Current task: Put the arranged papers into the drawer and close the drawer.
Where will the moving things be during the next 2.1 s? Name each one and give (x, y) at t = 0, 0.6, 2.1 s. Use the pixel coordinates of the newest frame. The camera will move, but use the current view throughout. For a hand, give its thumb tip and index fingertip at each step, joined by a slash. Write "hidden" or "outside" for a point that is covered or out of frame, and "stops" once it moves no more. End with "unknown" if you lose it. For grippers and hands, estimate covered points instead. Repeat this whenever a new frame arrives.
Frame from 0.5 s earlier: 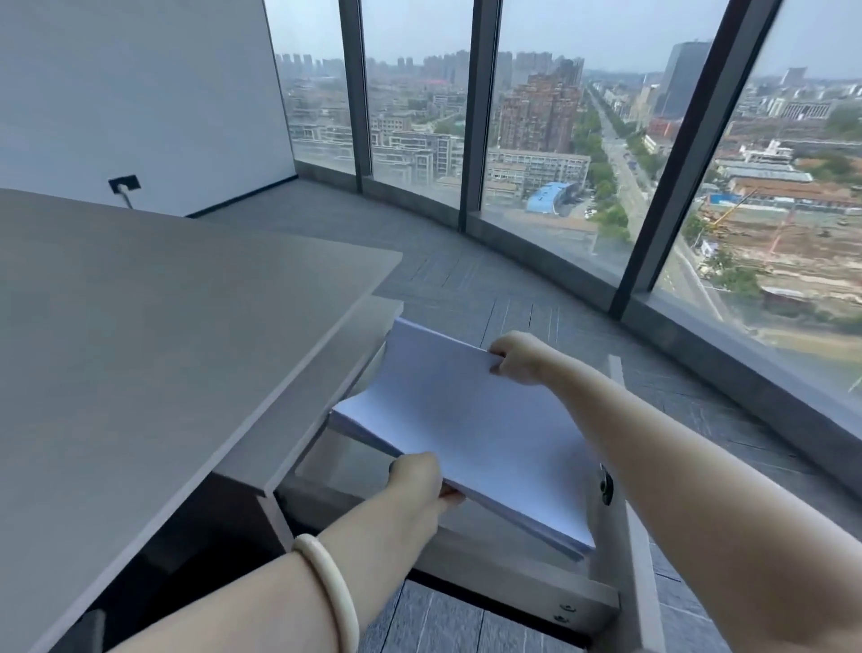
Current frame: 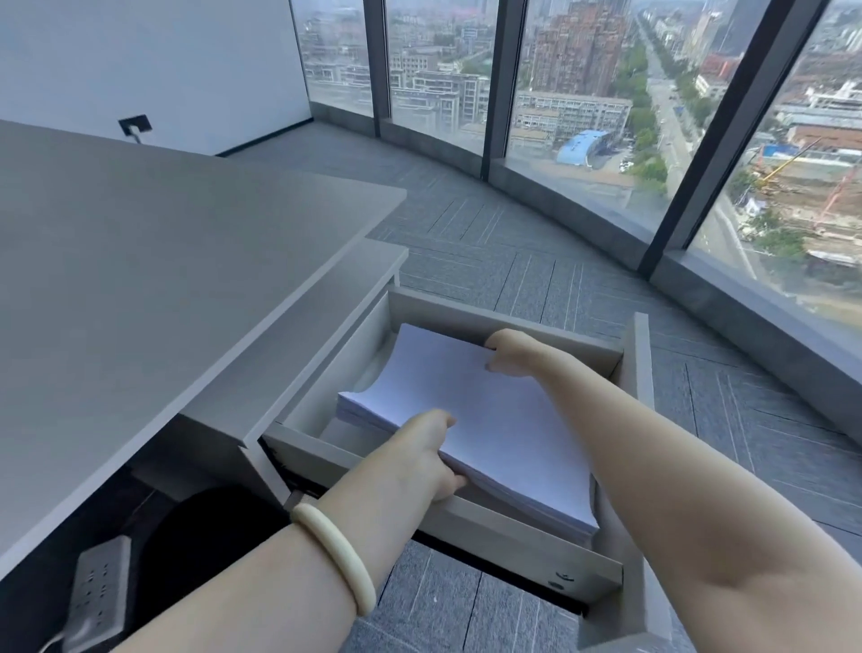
grey desk drawer: (471, 451) (471, 451) (383, 400)
left hand: (463, 418)/(456, 431) (436, 405)/(422, 429) (392, 417)/(359, 334)
right hand: (491, 362)/(492, 357) (489, 356)/(490, 337) (443, 305)/(446, 325)

